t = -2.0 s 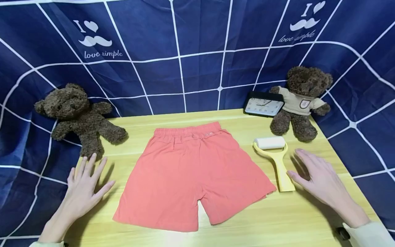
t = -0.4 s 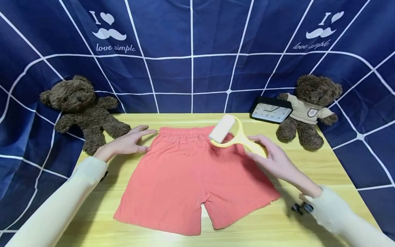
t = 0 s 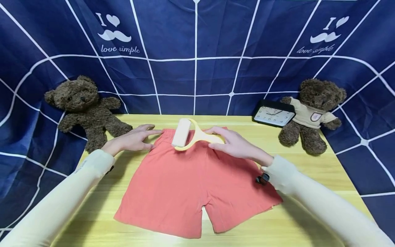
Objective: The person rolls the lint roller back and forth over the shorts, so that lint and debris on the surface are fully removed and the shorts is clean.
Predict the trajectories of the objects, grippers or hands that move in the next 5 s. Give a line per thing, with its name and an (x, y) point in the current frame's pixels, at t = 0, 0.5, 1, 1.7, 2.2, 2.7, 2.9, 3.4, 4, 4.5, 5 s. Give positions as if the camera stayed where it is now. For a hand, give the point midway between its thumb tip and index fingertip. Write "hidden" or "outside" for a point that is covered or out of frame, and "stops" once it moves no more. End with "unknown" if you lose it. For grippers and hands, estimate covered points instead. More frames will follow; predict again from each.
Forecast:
yellow lint roller: (198, 135) (178, 138) (176, 139) (186, 137) (201, 136) (217, 136) (225, 135) (244, 135) (262, 137) (276, 133) (239, 149)
left hand: (163, 139) (161, 145) (161, 146) (163, 145) (163, 146) (163, 146) (163, 147) (164, 148) (163, 147) (162, 147) (154, 163)
right hand: (212, 140) (191, 142) (188, 141) (199, 138) (214, 137) (231, 137) (239, 137) (259, 137) (278, 138) (293, 138) (255, 155)

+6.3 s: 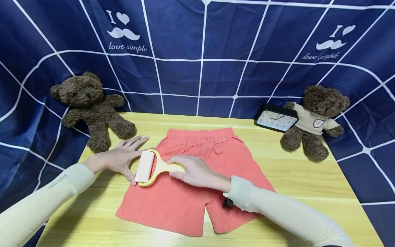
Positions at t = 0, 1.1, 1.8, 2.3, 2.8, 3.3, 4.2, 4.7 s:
yellow lint roller: (160, 167) (185, 164) (207, 162) (230, 161) (249, 160) (269, 161) (299, 165) (287, 159)
left hand: (150, 168) (152, 167) (152, 167) (153, 167) (153, 168) (153, 167) (152, 168) (145, 177)
right hand: (174, 170) (197, 167) (220, 165) (243, 165) (264, 164) (285, 164) (317, 170) (305, 167)

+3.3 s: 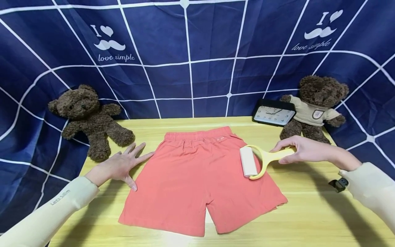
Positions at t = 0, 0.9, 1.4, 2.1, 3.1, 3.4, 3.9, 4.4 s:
yellow lint roller: (267, 157) (298, 160) (285, 154) (212, 175) (144, 204) (144, 203) (149, 206) (159, 206)
left hand: (151, 172) (150, 172) (143, 182) (138, 202) stops
right hand: (283, 160) (317, 163) (303, 161) (225, 181) (156, 208) (157, 209) (160, 211) (173, 210)

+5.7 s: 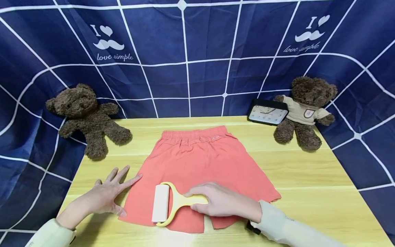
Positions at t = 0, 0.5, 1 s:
yellow lint roller: (179, 200) (199, 197) (220, 193)
right hand: (193, 203) (212, 199) (234, 196)

